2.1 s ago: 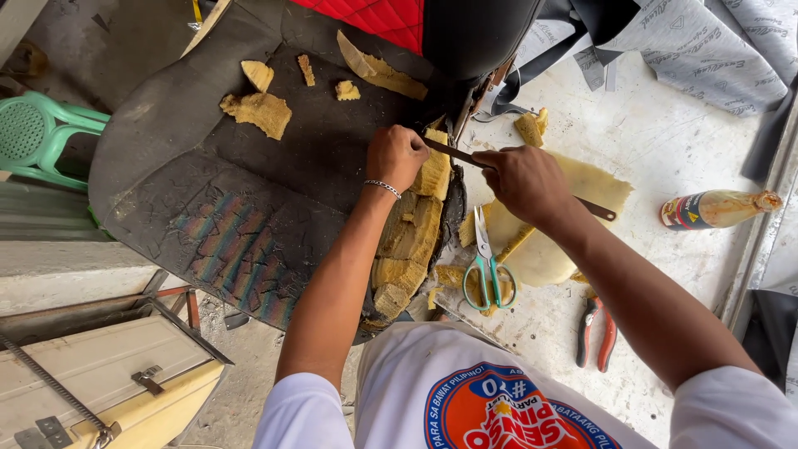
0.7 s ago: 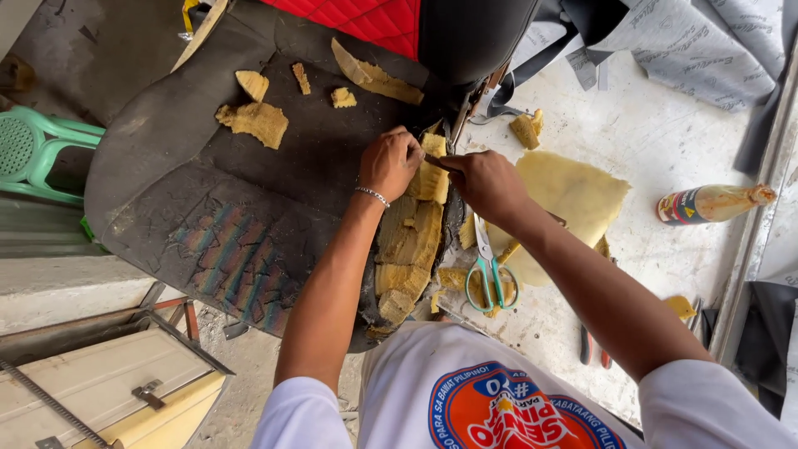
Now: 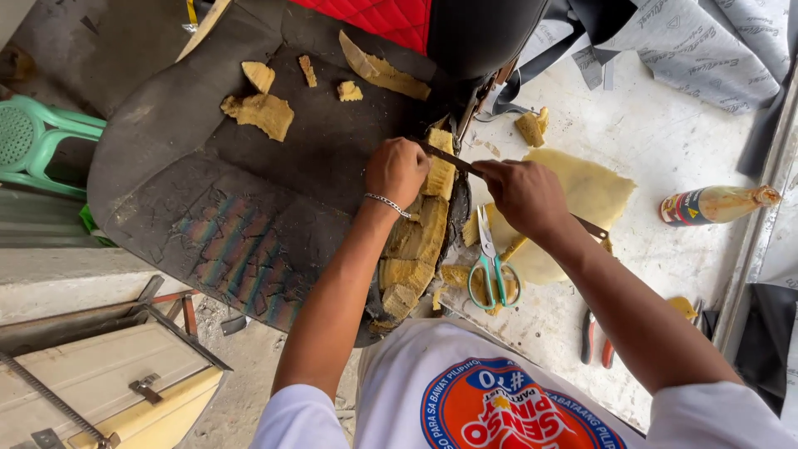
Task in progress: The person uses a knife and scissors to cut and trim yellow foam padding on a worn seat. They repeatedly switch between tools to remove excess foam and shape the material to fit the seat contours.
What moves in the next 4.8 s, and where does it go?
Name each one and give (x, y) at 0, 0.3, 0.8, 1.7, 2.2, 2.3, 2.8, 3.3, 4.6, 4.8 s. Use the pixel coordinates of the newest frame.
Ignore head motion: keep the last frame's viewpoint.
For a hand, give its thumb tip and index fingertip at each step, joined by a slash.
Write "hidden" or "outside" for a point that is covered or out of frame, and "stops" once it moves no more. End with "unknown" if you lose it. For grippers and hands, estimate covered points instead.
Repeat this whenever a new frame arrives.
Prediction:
hacksaw blade knife: (509, 187) (528, 199) (530, 208) (523, 225) (516, 229) (485, 209) (503, 227) (626, 239) (486, 224) (500, 224)
small yellow foam sliver: hidden hidden hidden (425, 170) (424, 180) (423, 175) (403, 160) hidden hidden hidden
left hand: (424, 163)/(427, 170) (427, 161)/(424, 183) (425, 162)/(419, 170) (422, 154)/(418, 165) (420, 153)/(418, 161) (419, 150)/(417, 157) (402, 136)/(400, 139) (456, 197)/(469, 179) (426, 140)/(428, 132) (436, 141)/(430, 133)
right hand: (492, 179)/(475, 167) (504, 190)/(491, 181) (506, 195)/(492, 187) (496, 209)/(481, 200) (476, 207)/(463, 198) (451, 191)/(437, 187) (478, 218)/(464, 212) (641, 258)/(634, 242) (477, 214)/(468, 186) (496, 211)/(489, 187)

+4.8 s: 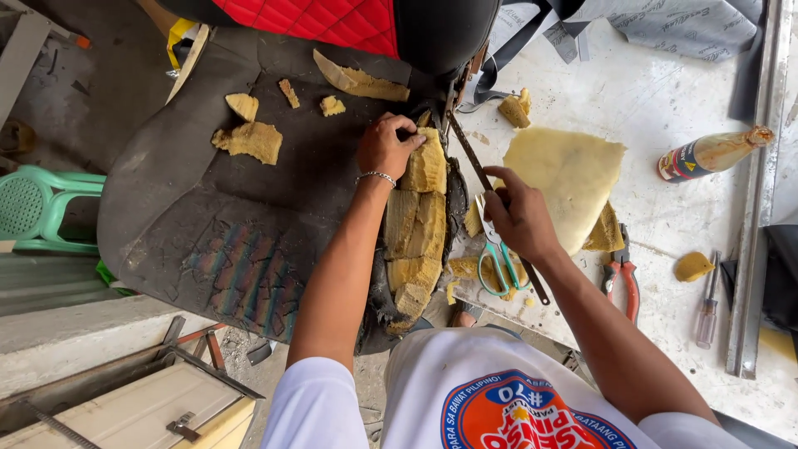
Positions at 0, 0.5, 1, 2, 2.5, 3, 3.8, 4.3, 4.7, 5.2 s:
hacksaw blade knife: (497, 208) (477, 193) (463, 205) (449, 225) (459, 219) (462, 283) (458, 419) (401, 341) (395, 403) (398, 427)
left hand: (423, 139)/(416, 132) (419, 140)/(420, 131) (420, 159)/(433, 136) (435, 176)/(435, 128) (436, 183)/(432, 131) (413, 288)/(412, 227) (256, 296)/(242, 284) (127, 256)/(162, 240) (114, 268)/(138, 250) (89, 228)/(109, 210)
right hand: (492, 195)/(481, 173) (470, 192)/(467, 178) (467, 214)/(470, 193) (434, 204)/(445, 195) (439, 207)/(449, 192) (462, 262)/(459, 251) (451, 392)/(440, 374) (433, 304)/(421, 299) (407, 354)/(408, 357) outside

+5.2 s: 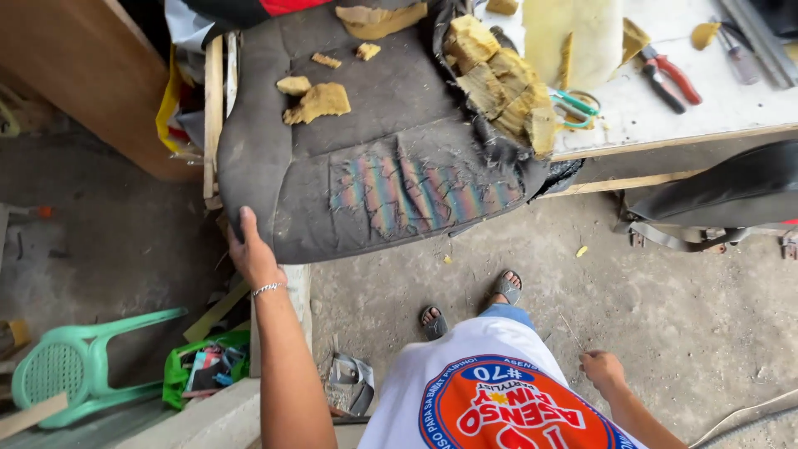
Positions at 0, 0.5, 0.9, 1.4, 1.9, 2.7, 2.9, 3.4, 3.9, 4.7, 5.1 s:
hacksaw blade knife: (580, 288) (586, 319) (591, 341) (585, 87) (575, 93) (558, 66) (569, 42) (681, 9) (681, 9) hidden hidden
green-handled scissors: (564, 102) (564, 102) (564, 102) (564, 102) (564, 102) (564, 102) (564, 102) (564, 102) (574, 75) (556, 148) (550, 151)
left hand: (243, 210)/(237, 209) (242, 211)/(235, 210) (225, 211)/(220, 196) (227, 206)/(212, 192) (233, 203)/(204, 199) (561, 91)/(526, 78) (565, 89)/(528, 78) (561, 86)/(543, 53) (543, 108)/(534, 70) (540, 119)/(526, 75) (537, 121)/(524, 76)
right hand: (580, 353)/(582, 356) (573, 292)/(571, 291) (585, 325)/(583, 321) (581, 106)/(568, 102) (574, 94)/(562, 103) (562, 88)/(548, 80) (567, 67)/(556, 56) (582, 102)/(577, 79) (586, 85)/(587, 79) (528, 167)/(563, 184) (542, 169)/(559, 190)

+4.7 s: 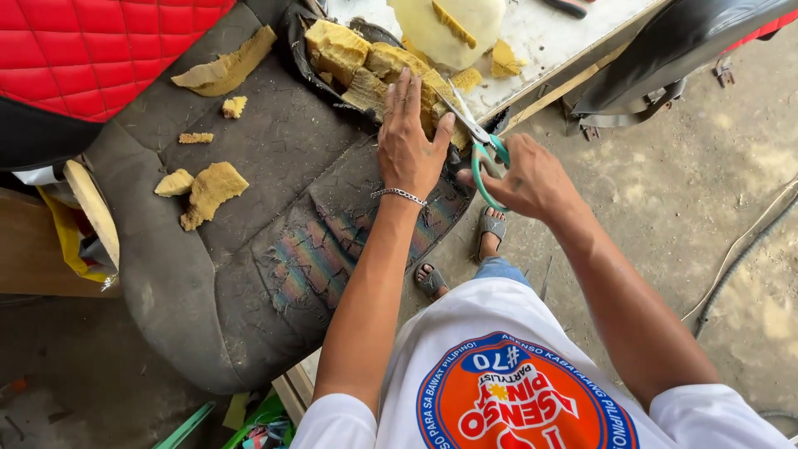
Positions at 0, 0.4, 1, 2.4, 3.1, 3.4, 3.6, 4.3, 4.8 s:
green-handled scissors: (481, 138) (477, 142) (469, 126) (479, 132) (479, 125) (490, 121) (482, 143) (480, 133) (492, 154)
right hand: (462, 173)/(505, 168) (477, 164)/(503, 177) (461, 140)/(497, 156) (471, 155)/(495, 164) (474, 142)/(497, 152) (478, 142)/(505, 158) (471, 161)/(497, 174) (472, 146)/(498, 161) (485, 177)/(498, 186)

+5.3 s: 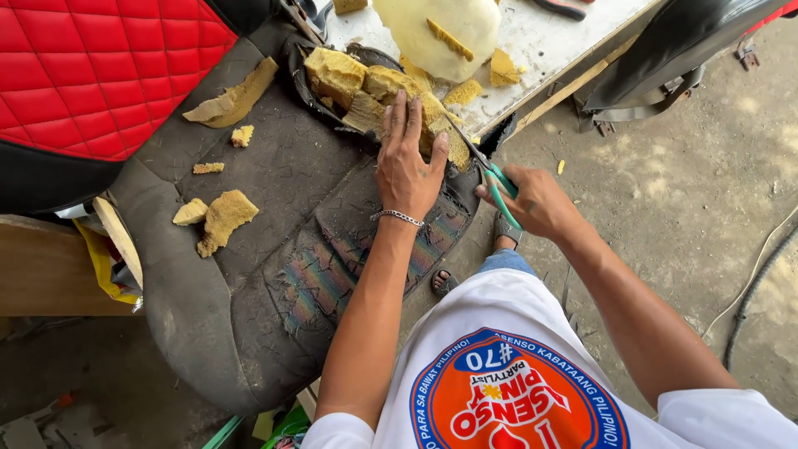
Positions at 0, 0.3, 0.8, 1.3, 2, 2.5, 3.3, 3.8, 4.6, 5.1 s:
green-handled scissors: (485, 166) (501, 165) (501, 178) (494, 183) (492, 181) (490, 178) (498, 179) (504, 161) (511, 111) (516, 114)
left hand: (444, 134)/(416, 96) (445, 135)/(417, 96) (445, 135)/(416, 97) (445, 137)/(415, 97) (445, 138)/(415, 98) (444, 137)/(415, 99) (445, 136)/(416, 98) (446, 137)/(414, 97) (450, 149)/(413, 98) (449, 148)/(412, 98)
right hand: (477, 189)/(504, 195) (491, 188)/(515, 195) (490, 200)/(503, 206) (480, 197)/(501, 211) (483, 198)/(499, 203) (479, 195)/(493, 202) (503, 208)/(517, 197) (512, 178)/(523, 170) (528, 131)/(538, 94) (519, 138)/(541, 123)

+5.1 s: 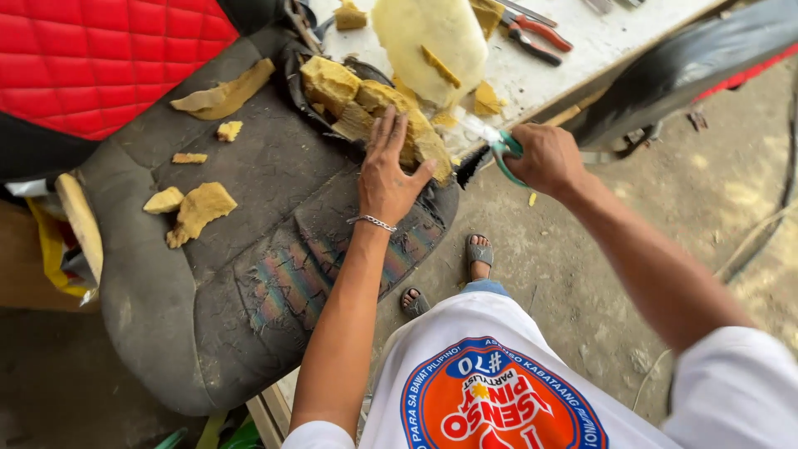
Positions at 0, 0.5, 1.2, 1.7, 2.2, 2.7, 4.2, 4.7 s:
green-handled scissors: (497, 140) (525, 247) (614, 194) (553, 156) (452, 126) (439, 109) (603, 360) (617, 344)
left hand: (434, 162)/(403, 111) (406, 95)/(384, 116) (478, 273)/(477, 276) (447, 167)/(417, 145) (434, 148)/(400, 122) (381, 137)/(364, 126) (238, 404)/(240, 382) (383, 373)/(372, 350)
right hand: (498, 162)/(519, 151) (517, 263)/(543, 269) (635, 193)/(609, 191) (565, 177)/(564, 172) (438, 151)/(445, 149) (428, 128)/(433, 136) (604, 369)/(617, 362) (608, 344)/(641, 361)

